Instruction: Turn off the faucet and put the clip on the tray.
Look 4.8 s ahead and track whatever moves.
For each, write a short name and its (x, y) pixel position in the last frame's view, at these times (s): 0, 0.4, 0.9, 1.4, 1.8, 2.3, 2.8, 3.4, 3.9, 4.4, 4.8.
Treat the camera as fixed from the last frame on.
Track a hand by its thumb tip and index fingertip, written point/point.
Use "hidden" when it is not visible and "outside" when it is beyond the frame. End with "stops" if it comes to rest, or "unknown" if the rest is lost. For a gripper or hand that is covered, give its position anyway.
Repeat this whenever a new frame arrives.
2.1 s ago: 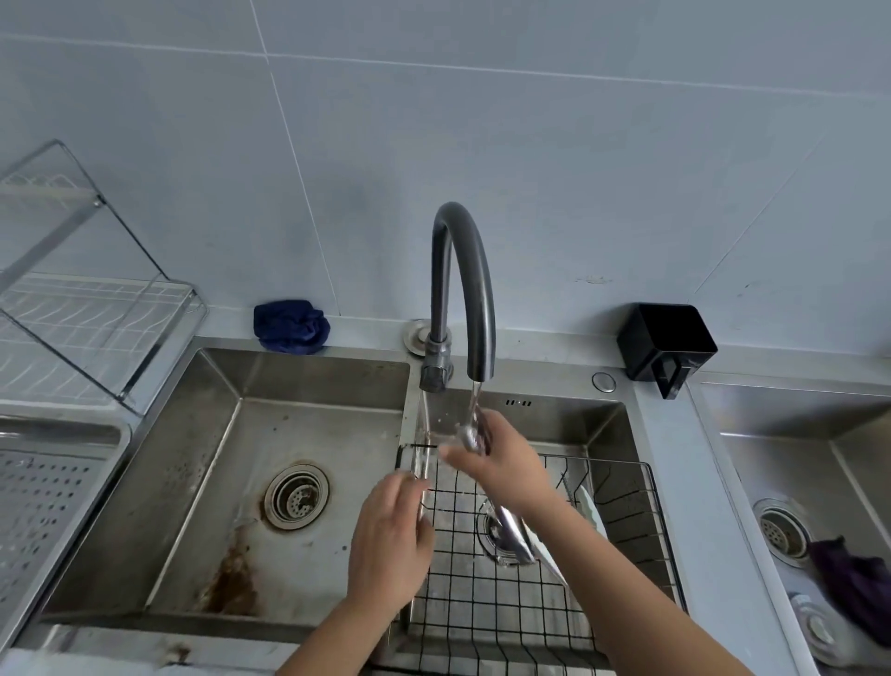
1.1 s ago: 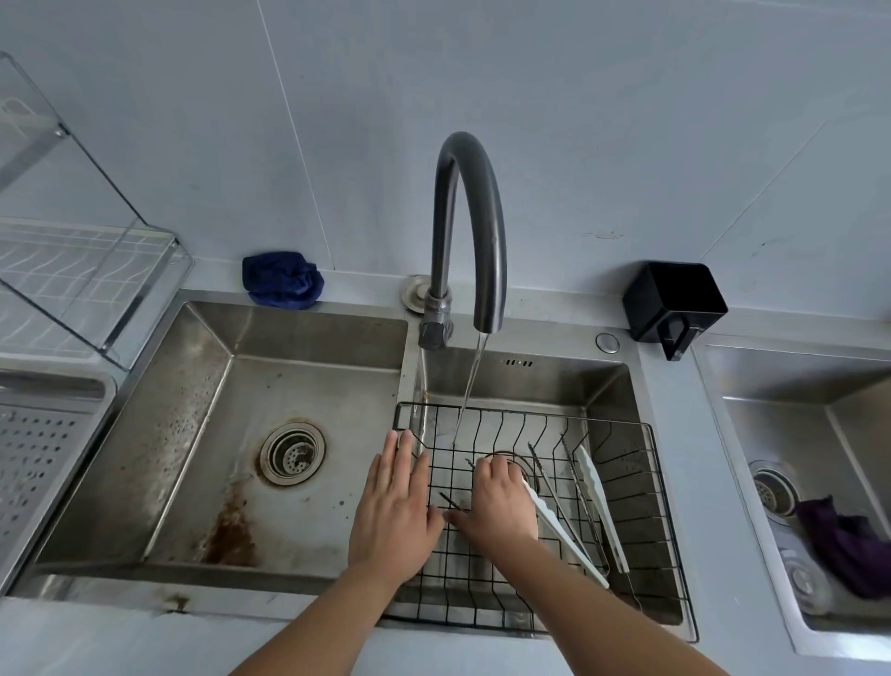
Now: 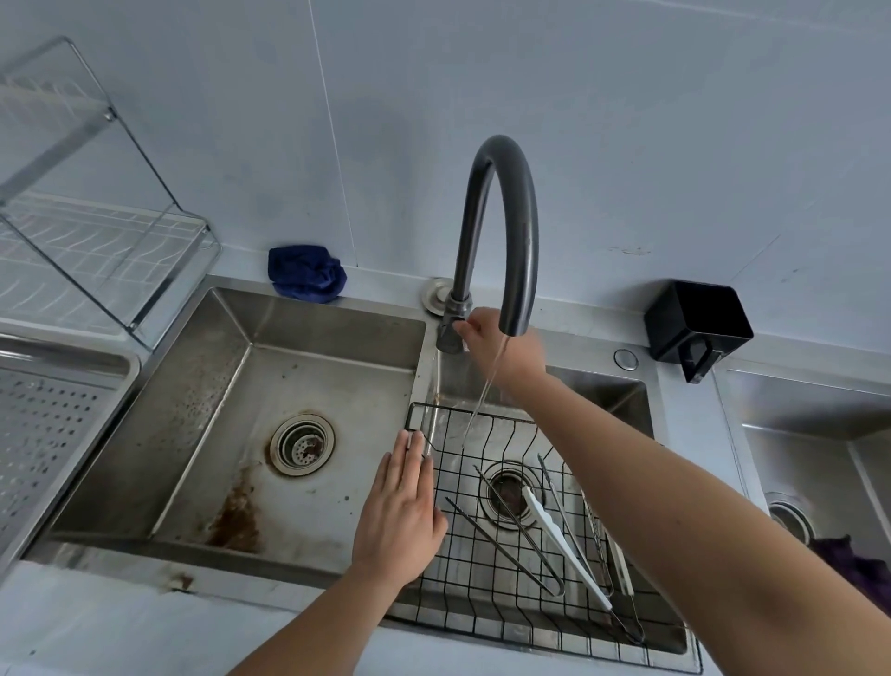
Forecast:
thin metal tongs: (512, 538) (512, 538) (512, 538) (510, 544) (499, 534) (471, 504) (268, 497) outside outside outside outside
white-tipped tongs: (588, 551) (588, 551) (588, 551) (631, 549) (659, 553) (646, 601) (348, 614) (4, 535) outside outside outside
left hand: (434, 509)/(419, 460) (432, 513)/(421, 464) (494, 520)/(476, 550) (487, 524)/(486, 554) (469, 509)/(472, 540) (443, 475)/(447, 507) (252, 473)/(256, 505) outside outside outside outside
right hand: (457, 319)/(470, 343) (469, 323)/(474, 342) (566, 534)/(571, 541) (575, 561)/(579, 547) (587, 544)/(595, 547) (587, 551)/(601, 557) (421, 562)/(434, 565) (181, 510)/(194, 501) outside outside outside

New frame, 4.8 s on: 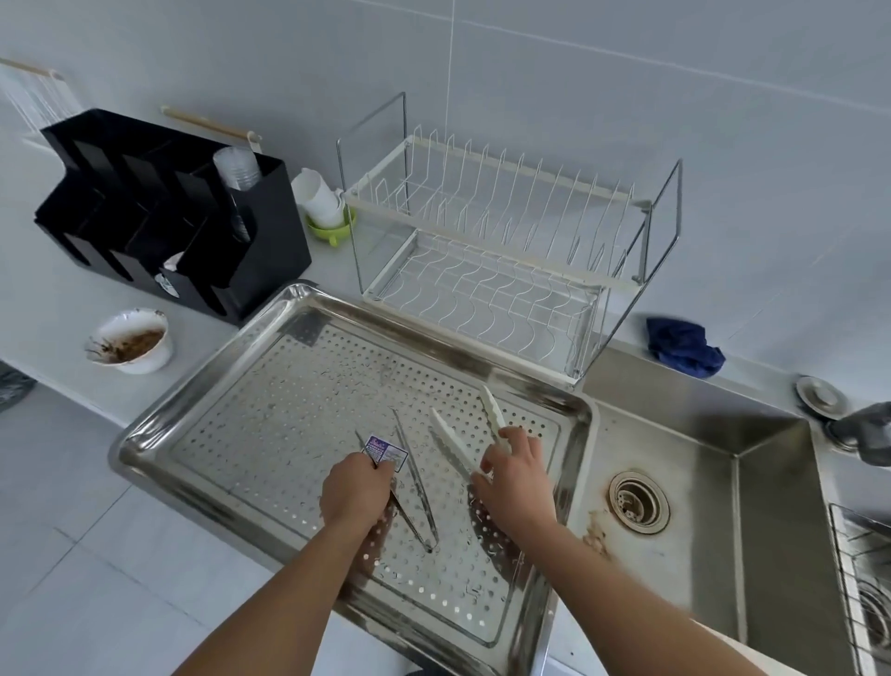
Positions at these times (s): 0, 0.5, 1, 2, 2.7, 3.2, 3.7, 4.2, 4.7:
white-tipped tongs: (480, 446) (479, 452) (487, 457) (492, 463) stops
left hand: (383, 461)/(377, 489) (391, 451)/(375, 481) (440, 464)/(419, 438) (751, 564)/(720, 504) outside outside/(871, 562) (886, 629)/(865, 560) outside/(877, 563) (878, 615)/(838, 543)
right hand: (470, 474)/(482, 469) (469, 487)/(482, 460) (489, 480)/(500, 442) (785, 575)/(797, 540) outside outside outside outside outside

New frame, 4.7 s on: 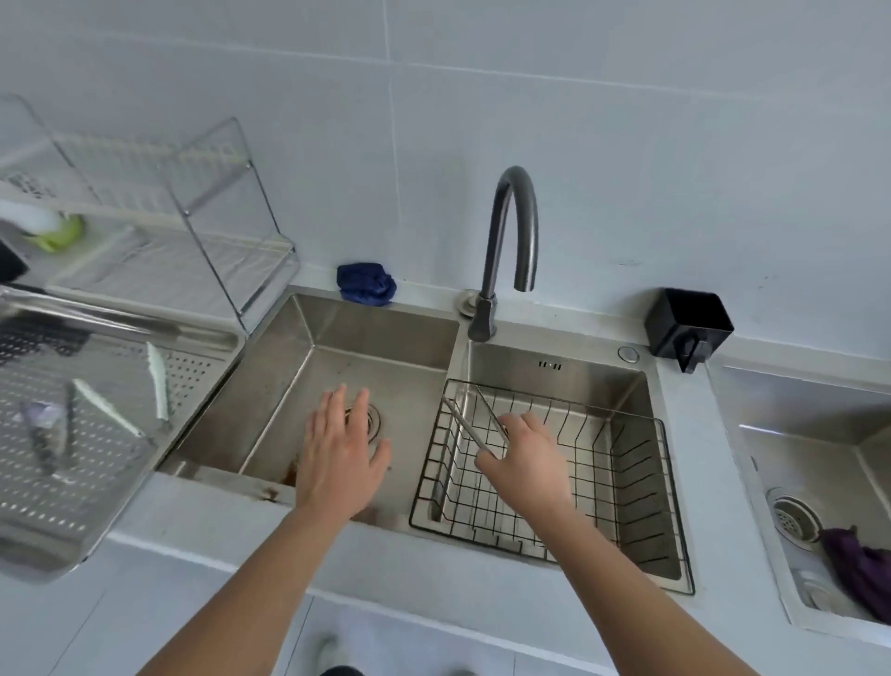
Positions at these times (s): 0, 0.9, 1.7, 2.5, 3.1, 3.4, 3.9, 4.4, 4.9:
thin metal tongs: (50, 432) (50, 432) (34, 440) outside outside outside stops
steel tongs: (487, 435) (122, 425) (41, 396) (48, 419) (41, 419) (27, 411) (15, 414) (10, 413) (7, 410)
left hand: (385, 436)/(360, 390) outside outside/(12, 410) outside outside outside outside outside outside
right hand: (483, 448)/(498, 419) (101, 442)/(141, 402) (15, 401)/(54, 379) (13, 430)/(54, 406) (17, 430)/(60, 400) outside/(37, 401) outside/(45, 391) outside/(45, 395) outside/(46, 387)

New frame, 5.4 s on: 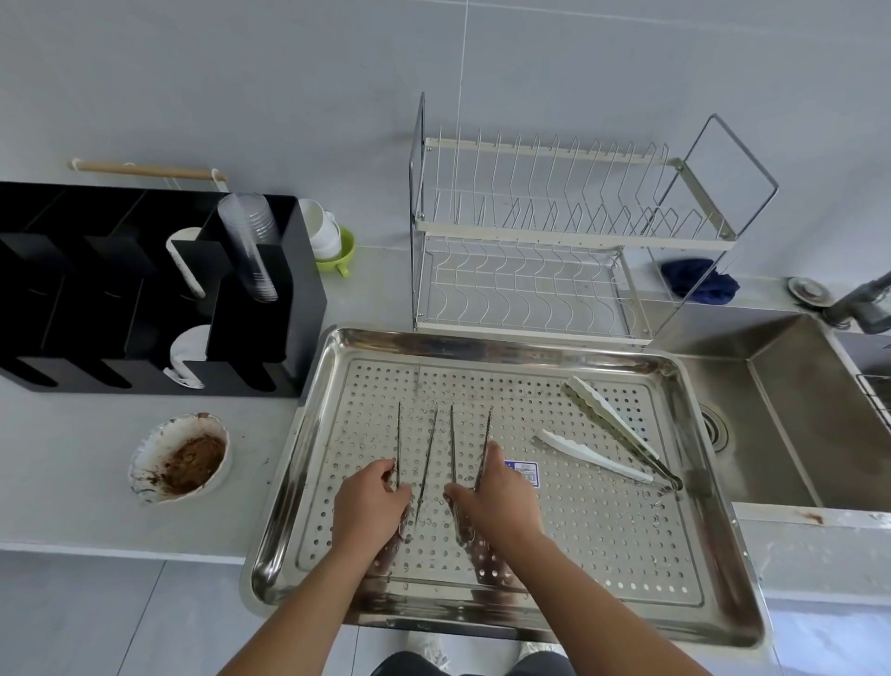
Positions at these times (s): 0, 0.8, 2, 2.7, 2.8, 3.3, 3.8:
white-tipped tongs: (613, 445) (605, 439) (548, 477) stops
left hand: (409, 481)/(392, 455) (378, 470)/(371, 444) stops
right hand: (450, 481)/(494, 438) (615, 484)/(627, 421) (525, 489)/(585, 460) (523, 485)/(586, 457) (524, 485)/(586, 456) (523, 490)/(590, 461) (524, 493)/(584, 467)

